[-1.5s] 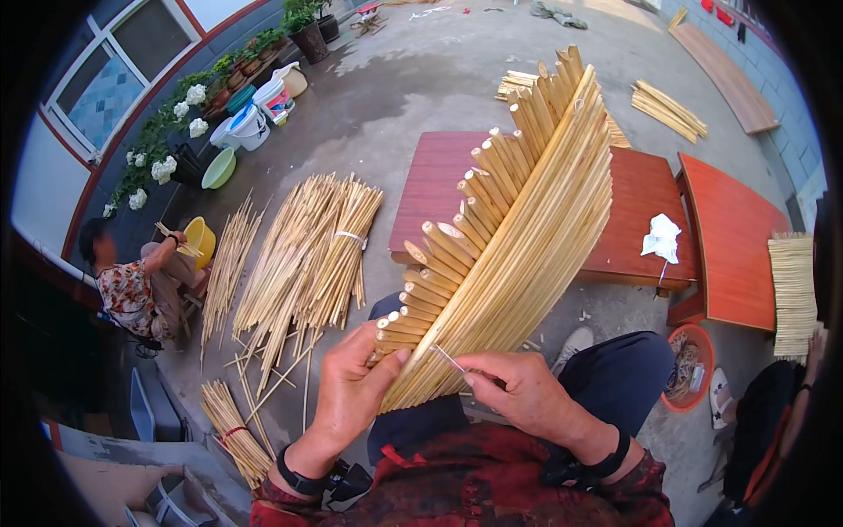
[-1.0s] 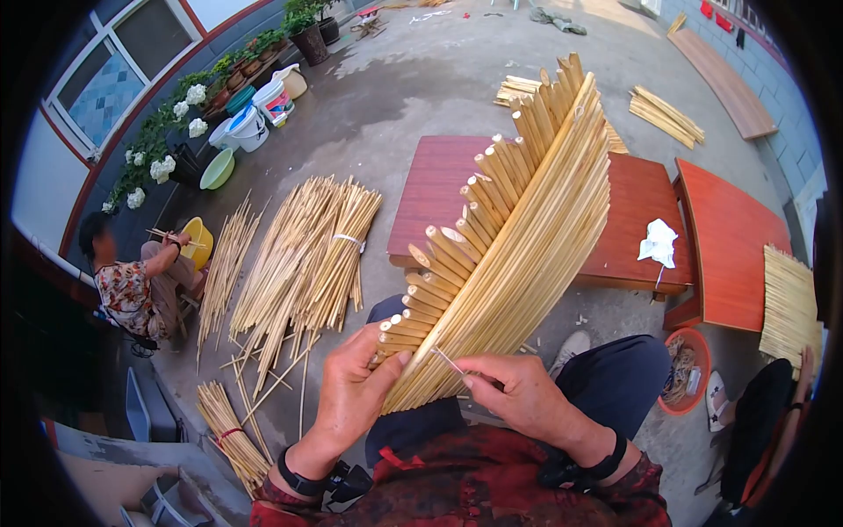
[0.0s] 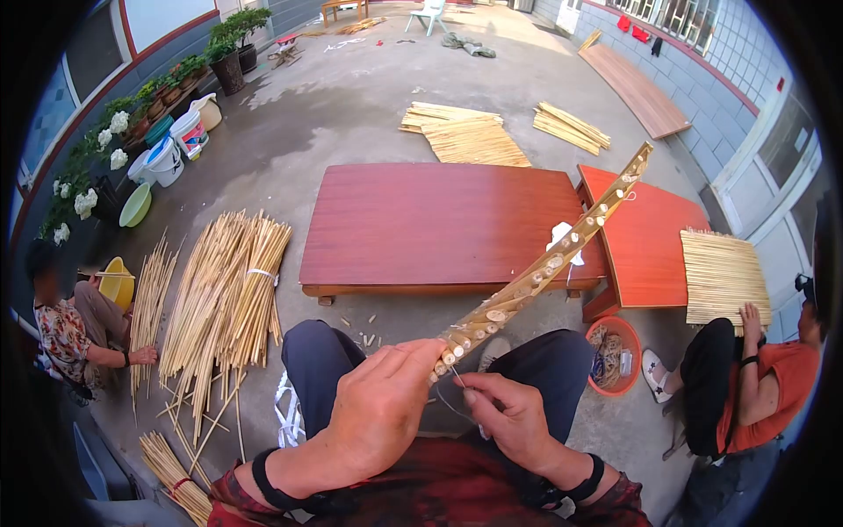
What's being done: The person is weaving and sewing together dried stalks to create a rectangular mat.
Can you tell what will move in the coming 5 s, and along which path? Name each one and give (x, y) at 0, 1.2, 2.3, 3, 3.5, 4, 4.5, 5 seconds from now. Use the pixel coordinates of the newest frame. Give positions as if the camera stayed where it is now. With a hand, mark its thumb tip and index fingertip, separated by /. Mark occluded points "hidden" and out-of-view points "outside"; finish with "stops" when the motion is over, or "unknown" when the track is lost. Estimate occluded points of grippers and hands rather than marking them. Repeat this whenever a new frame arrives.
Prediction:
sewn dried stalk mat: (543, 270) (449, 246) (440, 240) (437, 238) (435, 237) (437, 250) (439, 260) (441, 262)
left hand: (417, 380)/(439, 346) (407, 337)/(420, 301) (403, 330)/(416, 296) (403, 341)/(410, 299) (401, 347)/(408, 306) (397, 352)/(407, 325) (404, 356)/(410, 331) (405, 358)/(415, 330)
right hand: (470, 397)/(457, 383) (421, 340)/(415, 330) (422, 337)/(416, 330) (421, 330)/(413, 340) (423, 326)/(414, 329) (422, 336)/(416, 329) (425, 349)/(422, 329) (421, 343)/(421, 334)

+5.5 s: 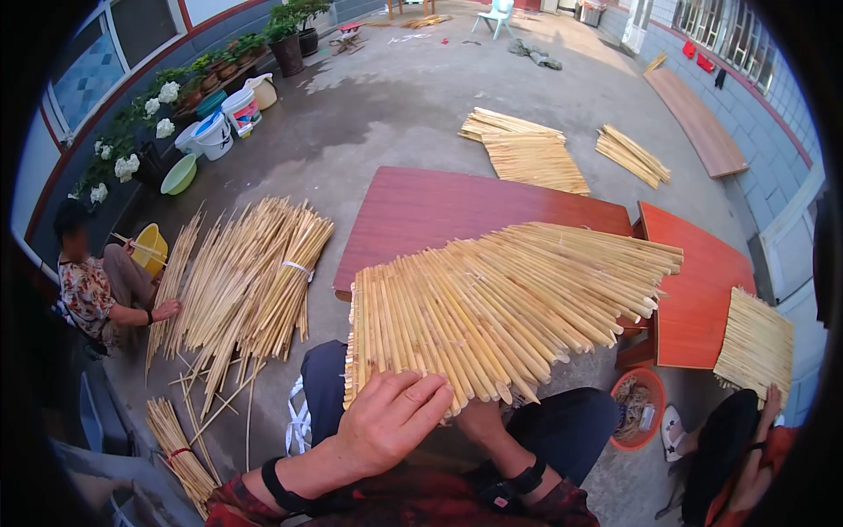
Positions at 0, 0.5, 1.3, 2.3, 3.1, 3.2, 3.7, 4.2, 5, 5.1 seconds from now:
sewn dried stalk mat: (487, 306) (485, 308) (482, 308) (482, 305) (486, 296) (484, 297) (505, 315) (517, 300) (475, 281) (478, 278)
left hand: (424, 415)/(442, 393) (423, 414)/(439, 393) (419, 411)/(435, 389) (416, 407)/(432, 385) (414, 411)/(426, 384) (412, 410)/(424, 385) (421, 410)/(433, 391) (423, 373)/(439, 361) (403, 368)/(423, 346) (407, 369)/(425, 348)
right hand: (443, 389)/(442, 388) (443, 386)/(440, 388) (439, 381)/(437, 380) (441, 380)/(440, 375) (435, 377)/(431, 362) (435, 374)/(430, 357) (490, 374)/(489, 357) (660, 404)/(654, 400) (531, 435)/(541, 436) (534, 436)/(541, 441)

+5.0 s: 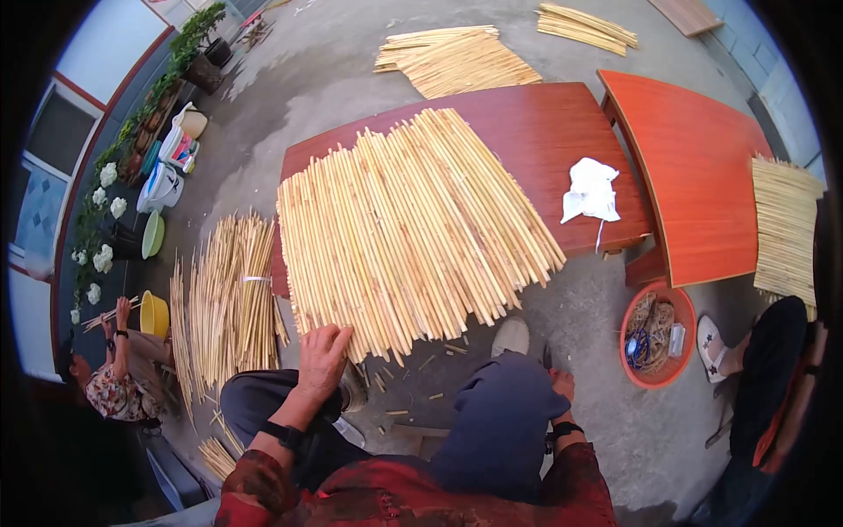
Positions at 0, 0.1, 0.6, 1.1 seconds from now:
red-handled pliers: (549, 366) (559, 363) (603, 361) (715, 345)
left hand: (350, 355)/(359, 329) (353, 355)/(362, 331) (367, 355)/(374, 331) (369, 352)/(374, 329)
right hand: (549, 384)/(561, 382) (552, 384)/(562, 387) (572, 394)/(578, 399) (697, 363)/(699, 333)

